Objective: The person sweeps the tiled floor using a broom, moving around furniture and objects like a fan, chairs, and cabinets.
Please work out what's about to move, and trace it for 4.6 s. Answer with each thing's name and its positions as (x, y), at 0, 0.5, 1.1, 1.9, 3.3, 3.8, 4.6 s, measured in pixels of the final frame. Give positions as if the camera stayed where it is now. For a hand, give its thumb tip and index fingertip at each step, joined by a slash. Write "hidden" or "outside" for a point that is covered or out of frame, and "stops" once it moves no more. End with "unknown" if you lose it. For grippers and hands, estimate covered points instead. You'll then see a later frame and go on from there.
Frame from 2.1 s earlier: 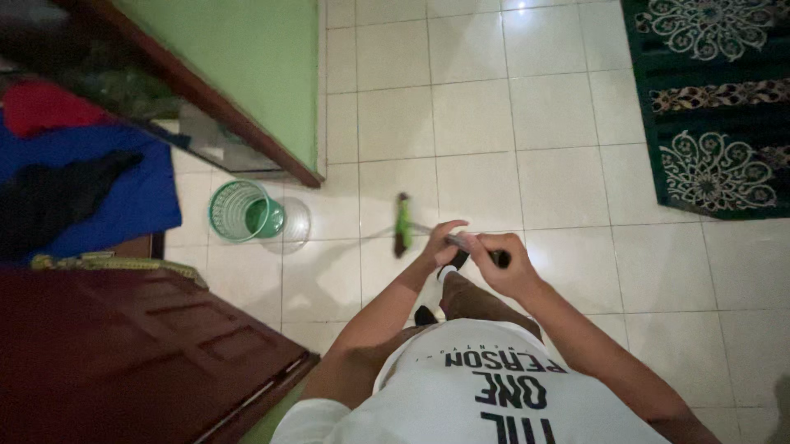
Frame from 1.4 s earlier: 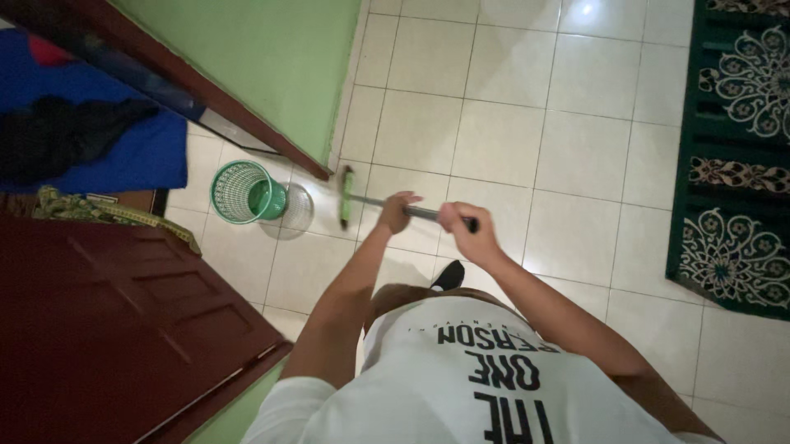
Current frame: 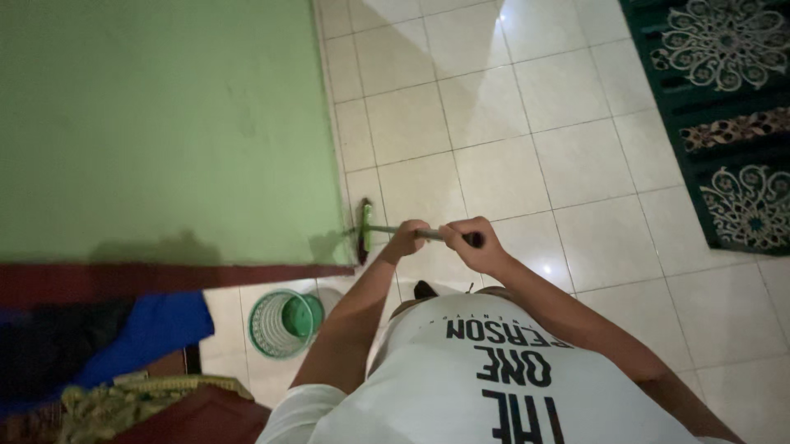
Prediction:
broom with green head and gray handle: (389, 229) (470, 196) (399, 186) (502, 95) (479, 49) (367, 67) outside
left hand: (437, 229)/(440, 233) (487, 222)/(496, 213) (434, 185)/(447, 178) (537, 115)/(543, 111) (503, 93)/(512, 83) (420, 80)/(421, 69) (469, 25)/(478, 27)
right hand: (446, 232)/(459, 249) (432, 240)/(450, 252) (463, 158)/(472, 177) (521, 94)/(525, 104) (460, 49)/(457, 53) (441, 10)/(455, 23) outside

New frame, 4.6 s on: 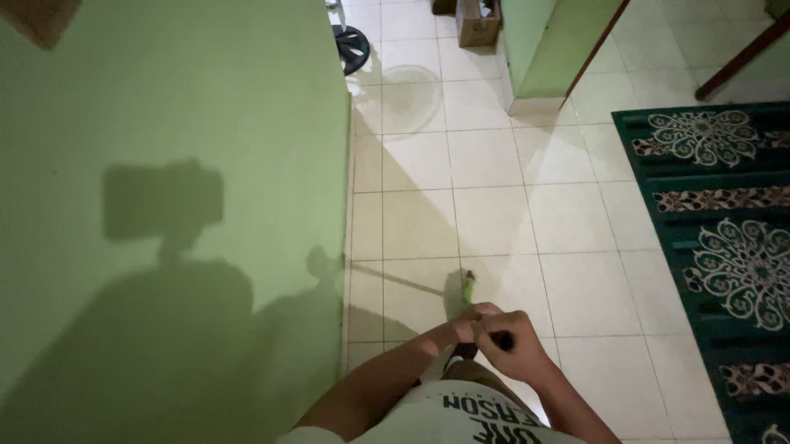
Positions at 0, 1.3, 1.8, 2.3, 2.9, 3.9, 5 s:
broom with green head and gray handle: (468, 296) (513, 234) (416, 243) (475, 181) (384, 180) (419, 150) (486, 71)
left hand: (507, 314)/(516, 312) (541, 266)/(544, 264) (450, 247)/(457, 246) (500, 221)/(506, 213) (424, 195)/(428, 193) (453, 176)/(463, 172) (506, 125)/(509, 117)
right hand: (477, 329)/(487, 342) (532, 247)/(535, 258) (492, 239)/(505, 249) (476, 196)/(481, 200) (445, 147)/(456, 164) (475, 118)/(484, 135) (502, 60)/(515, 55)

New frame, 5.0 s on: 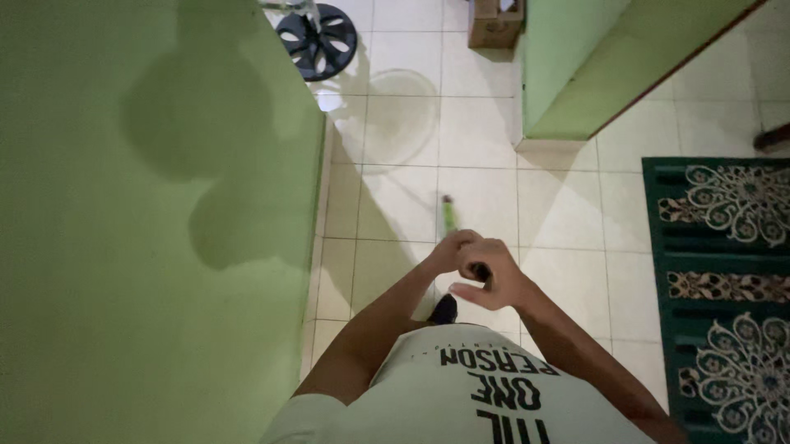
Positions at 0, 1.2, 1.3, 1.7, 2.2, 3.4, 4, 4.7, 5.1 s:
broom with green head and gray handle: (451, 222) (411, 142) (381, 143) (353, 143) (433, 112) (455, 60) (422, 53) (475, 9) outside
left hand: (479, 260)/(484, 250) (451, 172)/(454, 172) (429, 167)/(435, 167) (393, 162)/(399, 166) (445, 156)/(455, 150) (490, 102)/(499, 84) (445, 80)/(458, 72) (503, 58)/(513, 38) (448, 37)/(450, 36)
right hand: (451, 285)/(471, 276) (418, 146)/(429, 161) (416, 132)/(423, 152) (403, 137)/(402, 148) (386, 133)/(401, 148) (473, 54)/(492, 63) (485, 24)/(485, 35) outside/(496, 8) outside

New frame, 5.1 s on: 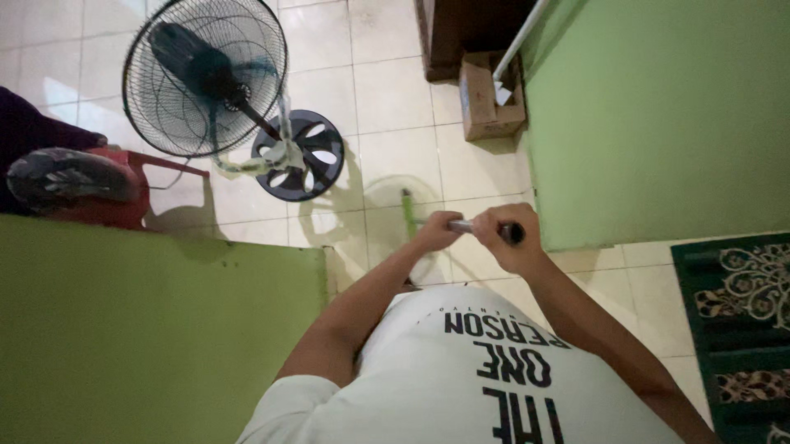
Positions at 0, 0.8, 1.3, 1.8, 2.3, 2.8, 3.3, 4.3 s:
broom with green head and gray handle: (421, 221) (422, 154) (385, 140) (454, 76) (418, 74) (454, 39) (373, 25) outside
left hand: (463, 229)/(464, 222) (467, 185)/(467, 176) (428, 163)/(429, 158) (494, 98)/(492, 91) (450, 86)/(449, 81) (484, 62)/(487, 57) (408, 64)/(418, 60) (394, 16)/(402, 8)
right hand: (476, 228)/(491, 238) (432, 179)/(444, 192) (452, 118)/(467, 130) (488, 76)/(501, 81) (487, 45)/(490, 55) (477, 46)/(495, 49) outside/(435, 1) outside

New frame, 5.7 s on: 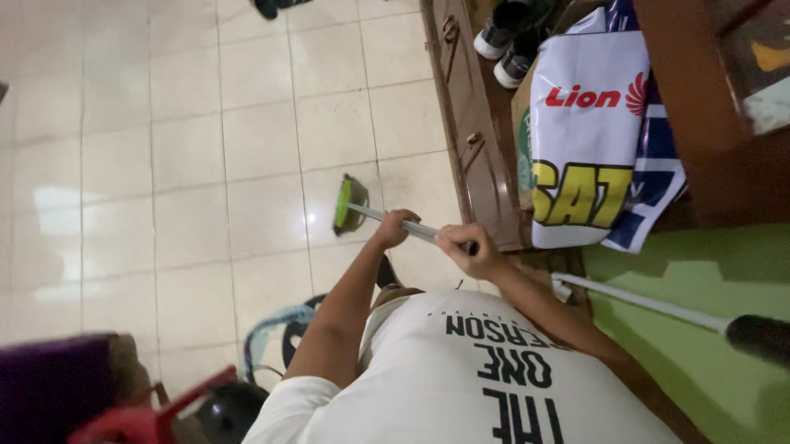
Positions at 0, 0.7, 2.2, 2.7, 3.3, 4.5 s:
broom with green head and gray handle: (375, 215) (411, 139) (392, 122) (396, 246) (372, 135) (383, 25)
left hand: (411, 224)/(424, 218) (442, 176)/(446, 163) (408, 170)/(405, 171) (405, 267)/(405, 269) (387, 192)/(386, 185) (404, 86)/(402, 88)
right hand: (438, 242)/(443, 248) (437, 181)/(439, 196) (388, 145)/(381, 158) (382, 206)/(366, 224) (359, 138)/(355, 144) (382, 16)/(378, 25)

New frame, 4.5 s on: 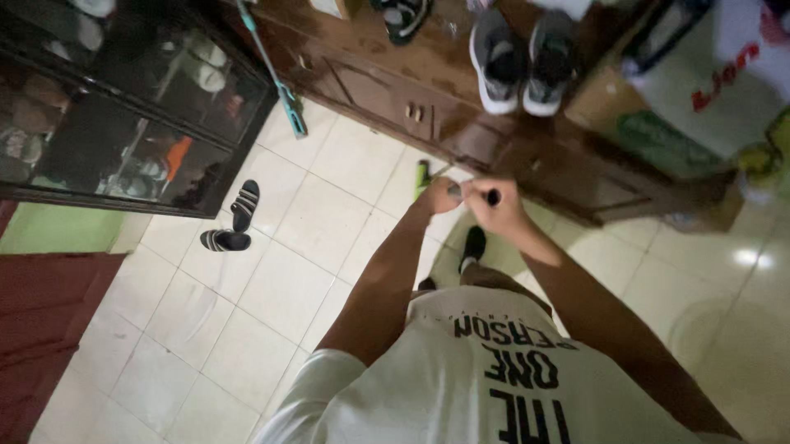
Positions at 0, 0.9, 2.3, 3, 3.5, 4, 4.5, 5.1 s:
broom with green head and gray handle: (426, 180) (386, 130) (242, 148) (260, 70) (219, 211) (222, 236) (239, 227) (264, 297)
left hand: (468, 194)/(459, 195) (406, 159)/(405, 149) (299, 140)/(294, 150) (308, 101)/(314, 104) (265, 182)/(269, 191) (287, 210)/(291, 210) (303, 213)/(306, 213) (318, 264)/(319, 258)
right hand: (467, 188)/(468, 197) (388, 180)/(406, 178) (244, 127)/(258, 118) (228, 101)/(246, 84) (204, 167)/(222, 164) (199, 194)/(216, 192) (220, 240)/(238, 227) (281, 288)/(301, 286)

